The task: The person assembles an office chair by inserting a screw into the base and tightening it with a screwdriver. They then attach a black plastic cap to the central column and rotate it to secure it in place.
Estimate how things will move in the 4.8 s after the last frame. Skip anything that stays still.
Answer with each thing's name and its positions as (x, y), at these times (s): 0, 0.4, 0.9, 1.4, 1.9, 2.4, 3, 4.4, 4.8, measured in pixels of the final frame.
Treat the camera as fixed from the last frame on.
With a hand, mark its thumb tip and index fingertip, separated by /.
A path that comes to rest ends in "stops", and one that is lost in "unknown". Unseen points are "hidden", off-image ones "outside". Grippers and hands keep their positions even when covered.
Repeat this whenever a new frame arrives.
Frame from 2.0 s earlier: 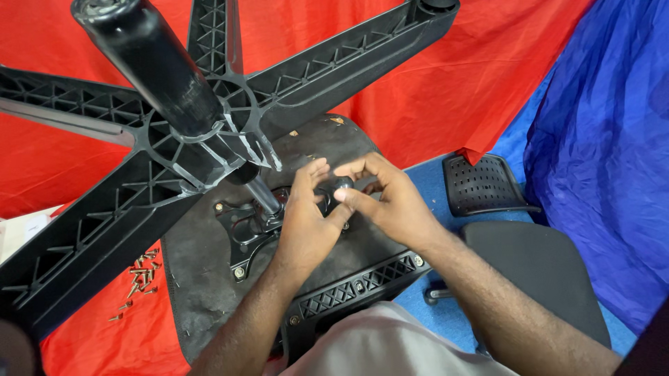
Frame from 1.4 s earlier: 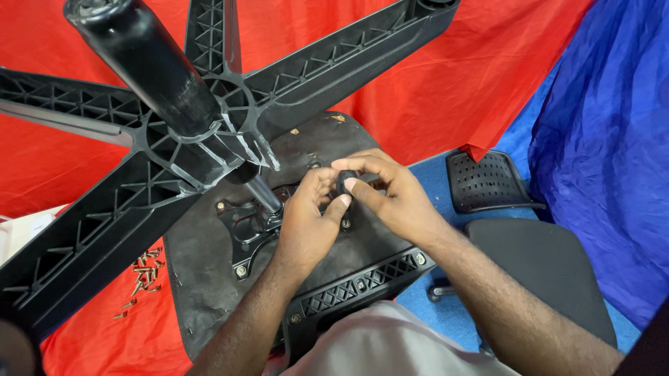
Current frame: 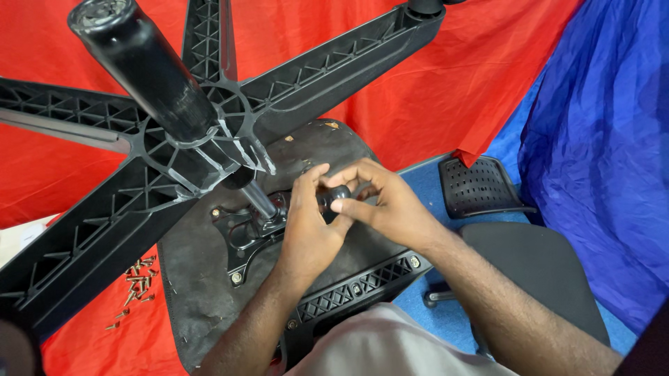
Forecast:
left hand: (352, 209)/(326, 165) (346, 208)/(327, 165) (355, 211)/(331, 168) (354, 211)/(327, 166) (347, 203)/(329, 167) (348, 210)/(328, 169) (349, 212)/(329, 171) (354, 207)/(331, 182) (352, 208)/(333, 172)
right hand: (338, 208)/(333, 185) (344, 195)/(336, 167) (336, 209)/(346, 185) (334, 207)/(338, 185) (346, 199)/(332, 170) (339, 203)/(344, 166) (335, 210)/(346, 181) (336, 206)/(348, 187) (351, 195)/(337, 174)

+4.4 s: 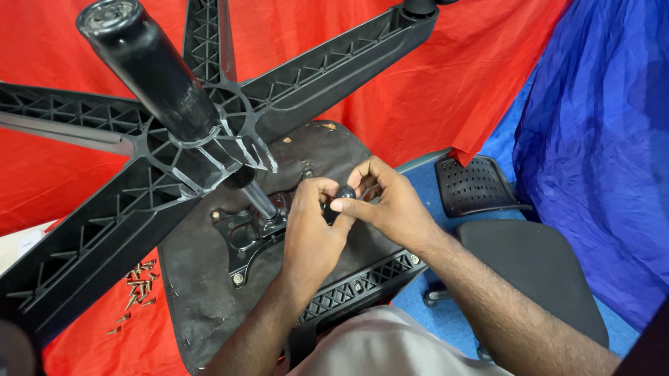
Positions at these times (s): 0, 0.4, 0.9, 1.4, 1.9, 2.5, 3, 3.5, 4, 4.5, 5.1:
left hand: (355, 206)/(332, 182) (353, 207)/(334, 172) (353, 205)/(338, 183) (354, 208)/(332, 170) (347, 209)/(326, 170) (341, 207)/(324, 166) (338, 206)/(323, 167) (353, 214)/(326, 174) (347, 211)/(328, 180) (345, 205)/(330, 177) (341, 210)/(323, 172)
right hand: (338, 206)/(349, 187) (352, 194)/(338, 174) (350, 204)/(352, 173) (344, 208)/(353, 181) (340, 207)/(333, 182) (343, 201)/(327, 176) (339, 206)/(332, 166) (330, 209)/(346, 187) (338, 205)/(334, 178) (346, 203)/(329, 176) (345, 205)/(329, 175)

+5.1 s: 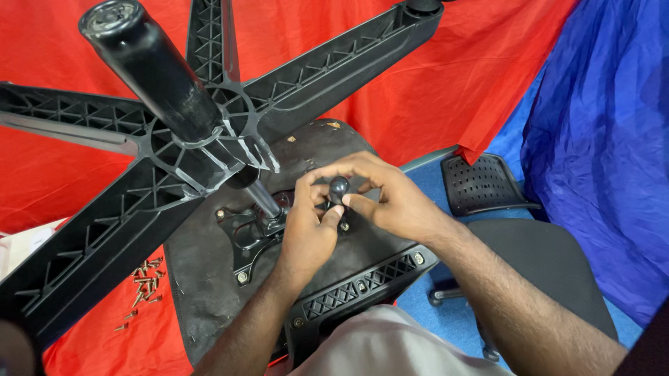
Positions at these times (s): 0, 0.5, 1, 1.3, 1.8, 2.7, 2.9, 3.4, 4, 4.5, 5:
left hand: (341, 208)/(323, 169) (347, 209)/(321, 166) (356, 210)/(331, 178) (343, 201)/(332, 186) (348, 204)/(327, 181) (345, 203)/(334, 186) (342, 204)/(335, 181) (342, 205)/(326, 183) (347, 207)/(323, 170) (351, 212)/(321, 167) (344, 206)/(324, 166)
right hand: (344, 203)/(327, 172) (334, 208)/(342, 172) (334, 203)/(337, 182) (340, 202)/(333, 170) (332, 201)/(336, 174) (335, 208)/(330, 171) (341, 198)/(321, 177) (336, 210)/(328, 172) (330, 204)/(334, 173) (333, 202)/(337, 176) (341, 202)/(325, 180)

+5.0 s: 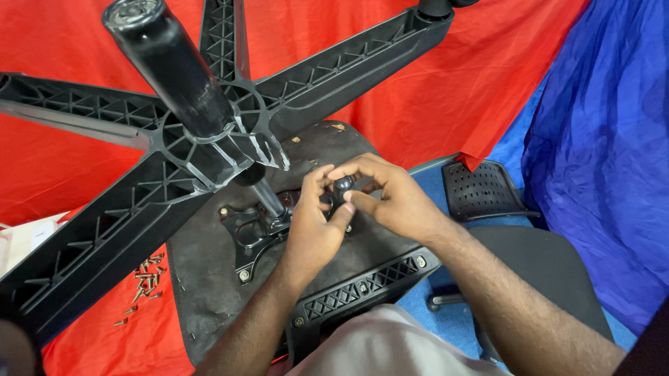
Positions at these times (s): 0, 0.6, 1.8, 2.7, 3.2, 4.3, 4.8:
right hand: (348, 201)/(333, 179) (350, 203)/(332, 180) (350, 206)/(331, 179) (342, 206)/(335, 182) (355, 203)/(336, 177) (341, 208)/(349, 178) (342, 204)/(338, 177)

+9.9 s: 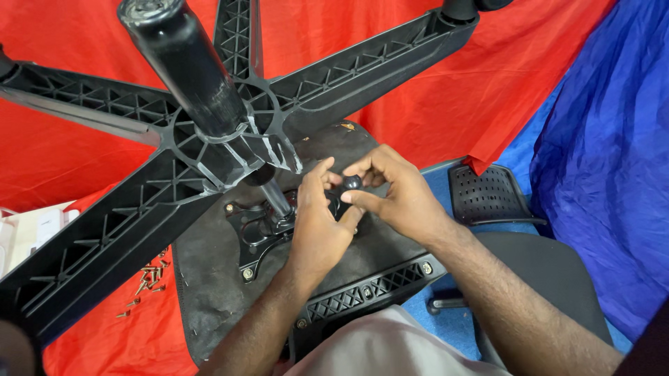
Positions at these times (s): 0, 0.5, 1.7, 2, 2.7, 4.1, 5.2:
right hand: (345, 200)/(345, 175) (354, 197)/(343, 174) (351, 202)/(345, 175) (359, 196)/(345, 169) (367, 198)/(347, 176) (357, 201)/(347, 182) (360, 198)/(350, 175)

